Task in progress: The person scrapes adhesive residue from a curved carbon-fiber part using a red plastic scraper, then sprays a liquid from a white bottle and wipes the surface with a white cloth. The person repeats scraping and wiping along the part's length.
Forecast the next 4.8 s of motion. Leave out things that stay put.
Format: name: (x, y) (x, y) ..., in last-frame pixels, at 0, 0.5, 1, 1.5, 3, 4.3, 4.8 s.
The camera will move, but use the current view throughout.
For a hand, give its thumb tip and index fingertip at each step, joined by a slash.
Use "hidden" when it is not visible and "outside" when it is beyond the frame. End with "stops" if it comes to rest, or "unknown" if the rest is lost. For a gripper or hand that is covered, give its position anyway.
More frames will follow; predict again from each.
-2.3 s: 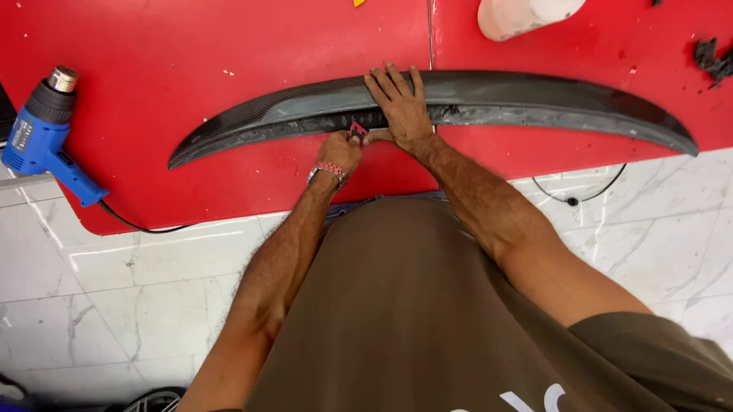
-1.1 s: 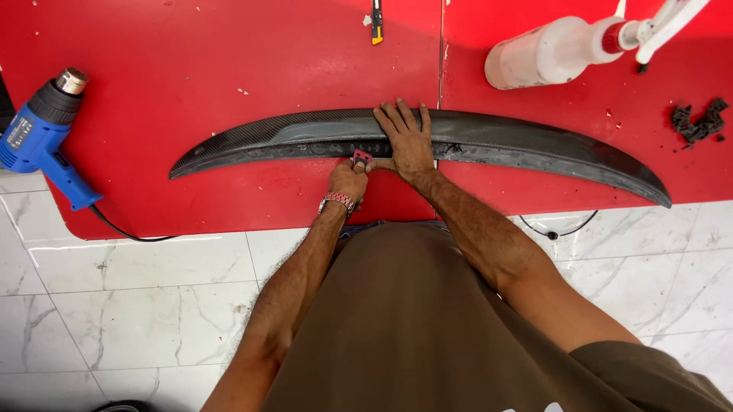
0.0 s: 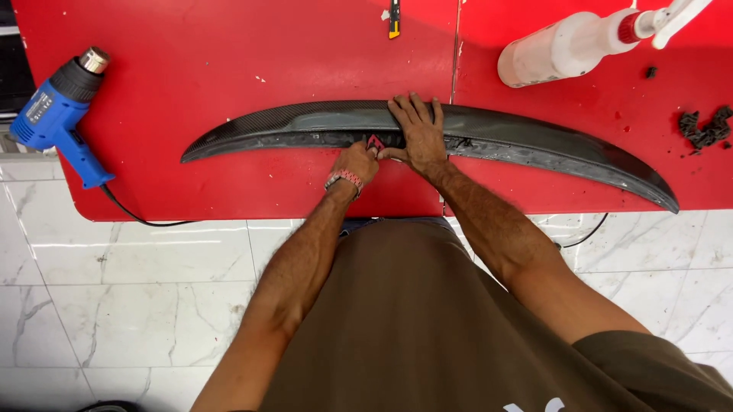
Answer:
left hand: (376, 153)/(371, 158) (377, 157)/(374, 165) (376, 157)/(371, 166) (382, 155)/(372, 159) (387, 154)/(377, 156) (391, 158)/(380, 160) (380, 159)/(371, 160)
right hand: (376, 157)/(388, 102) (379, 162)/(387, 104) (378, 167)/(388, 106) (381, 160)/(386, 106) (384, 161)/(387, 105) stops

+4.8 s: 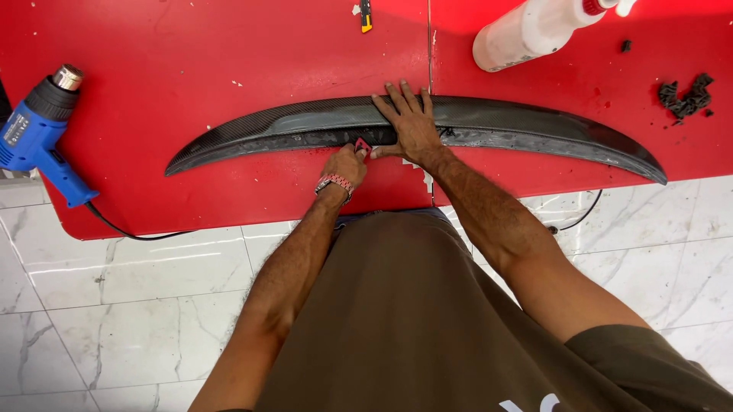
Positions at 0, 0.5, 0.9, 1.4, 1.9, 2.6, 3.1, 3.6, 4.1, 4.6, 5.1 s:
red plastic scraper: (362, 148) (374, 139) (367, 143) (365, 144) (359, 142) (352, 142) (360, 139) (377, 141) (380, 140) stops
curved carbon-fiber spoiler: (421, 120) (422, 117) (425, 119) (424, 119) (423, 119) (425, 119) (425, 117) (424, 118) (428, 118) (432, 114) (436, 115)
left hand: (365, 153)/(356, 155) (377, 150)/(369, 152) (368, 148)/(363, 155) (372, 150)/(362, 156) (362, 147)/(352, 154) (351, 150)/(341, 154) (365, 144)/(350, 152) (379, 146)/(368, 150) (385, 146)/(375, 150) (386, 148)/(379, 159) (387, 143)/(382, 154)
right hand: (370, 158)/(371, 94) (375, 154)/(369, 94) (372, 159)/(371, 95) (379, 163)/(371, 94) (386, 166)/(372, 94) (389, 166)/(372, 94) (389, 165)/(372, 92) (389, 167)/(372, 93) (386, 160)/(384, 90) (390, 158)/(384, 90) (392, 147)/(385, 95)

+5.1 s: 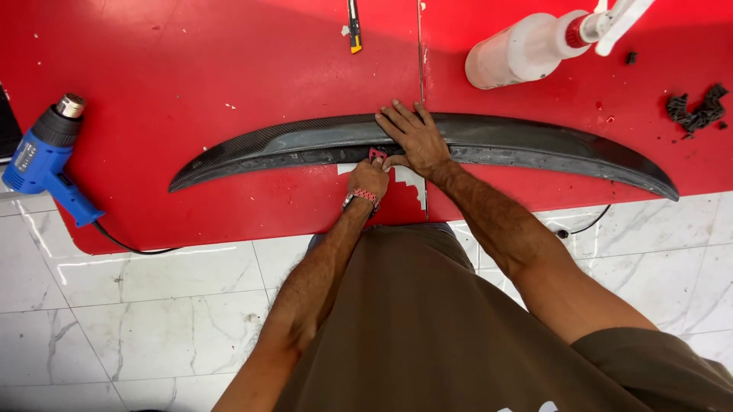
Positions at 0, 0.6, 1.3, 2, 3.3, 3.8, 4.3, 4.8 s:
red plastic scraper: (377, 156) (382, 155) (381, 148) (381, 157) (364, 161) (358, 155) (361, 167) (354, 153)
curved carbon-fiber spoiler: (426, 136) (429, 138) (427, 131) (431, 129) (422, 131) stops
left hand: (380, 160)/(375, 171) (388, 159)/(383, 173) (385, 150)/(385, 163) (386, 158)/(391, 172) (369, 161)/(375, 177) (369, 156)/(374, 169) (367, 163)/(370, 180) (353, 159)/(348, 166)
right hand: (382, 167)/(374, 116) (389, 172)/(375, 116) (387, 162)/(375, 109) (387, 165)/(377, 110) (366, 171)/(358, 107) (366, 162)/(352, 109) (368, 173)/(352, 110) (365, 177)/(352, 108)

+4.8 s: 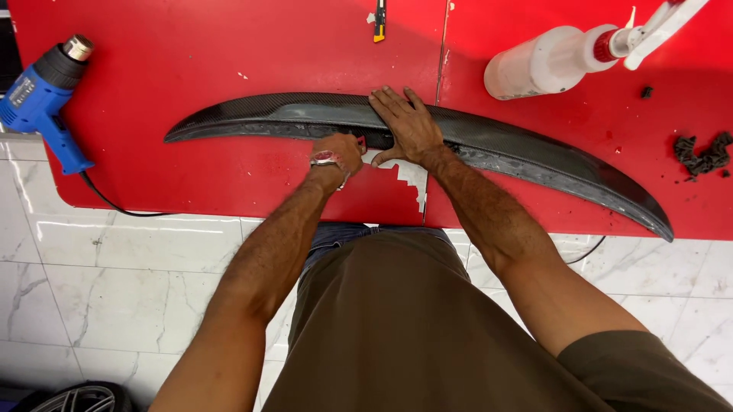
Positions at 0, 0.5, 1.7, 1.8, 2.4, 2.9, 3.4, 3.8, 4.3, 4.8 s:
red plastic scraper: (361, 144) (363, 140) (381, 144) (380, 141) (399, 151) (388, 150) (403, 145) (416, 147) (409, 141) (397, 149)
curved carbon-fiber spoiler: (428, 128) (431, 126) (431, 134) (428, 130) (435, 134) (439, 130) (437, 131) (442, 127) (447, 122) (432, 133)
left hand: (359, 151)/(353, 157) (360, 147)/(356, 151) (376, 149)/(367, 155) (375, 146)/(366, 151) (404, 157)/(391, 165) (402, 152)/(382, 161) (406, 159)/(397, 160) (416, 168)/(403, 168) (418, 147)/(400, 157) (409, 154)/(390, 161)
right hand: (369, 169)/(367, 98) (371, 167)/(368, 95) (397, 179)/(390, 99) (424, 178)/(426, 103) (421, 182)/(429, 107) (428, 179)/(431, 104) (427, 178)/(431, 103) (435, 177)/(437, 100) (445, 174)/(444, 97) (426, 183)/(419, 107)

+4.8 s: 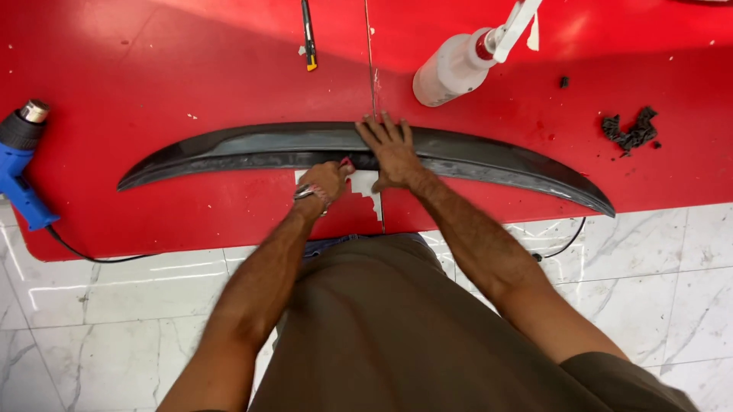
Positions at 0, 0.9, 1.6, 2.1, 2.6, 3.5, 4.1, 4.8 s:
red plastic scraper: (346, 165) (308, 176) (320, 181) (324, 179) (333, 179) (338, 180) (356, 182) (361, 185)
curved carbon-fiber spoiler: (372, 145) (348, 156) stops
left hand: (356, 167)/(343, 177) (309, 181)/(302, 185) (324, 186)/(319, 185) (332, 185)/(326, 186) (335, 183)/(328, 185) (346, 183)/(344, 192) (363, 181)/(373, 194) (366, 183)/(369, 197)
right hand: (376, 192)/(355, 123) (378, 187)/(369, 130) (378, 188)/(369, 131) (378, 188)/(368, 132) (380, 188)/(371, 132) (381, 190)/(372, 132) (361, 191)/(346, 136) (365, 194)/(348, 136)

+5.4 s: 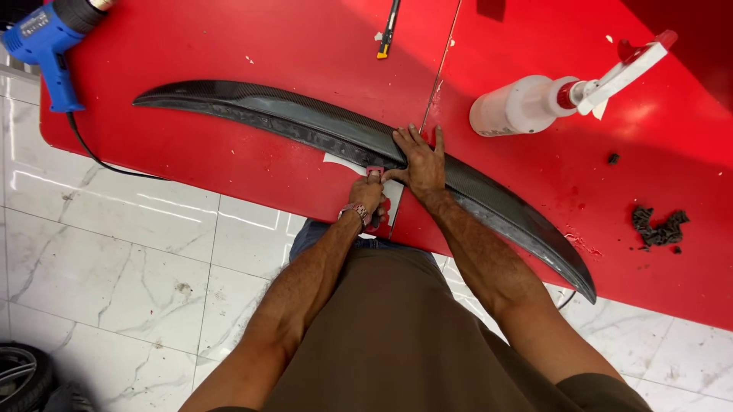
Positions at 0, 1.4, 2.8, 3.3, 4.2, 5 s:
red plastic scraper: (374, 174) (370, 170) (371, 168) (371, 174) (360, 166) (361, 160)
curved carbon-fiber spoiler: (388, 149) (380, 144) (382, 146) (386, 151) (377, 142) (375, 137)
left hand: (377, 173)/(386, 191) (369, 167)/(378, 186) (371, 168)/(385, 183) (374, 172)/(377, 192) (360, 164)/(370, 182) (373, 166)/(375, 186)
right hand: (380, 178)/(392, 131) (372, 180)/(374, 123) (375, 174)/(375, 126) (370, 188)/(373, 126) (365, 173)/(374, 124) (366, 166)/(374, 122)

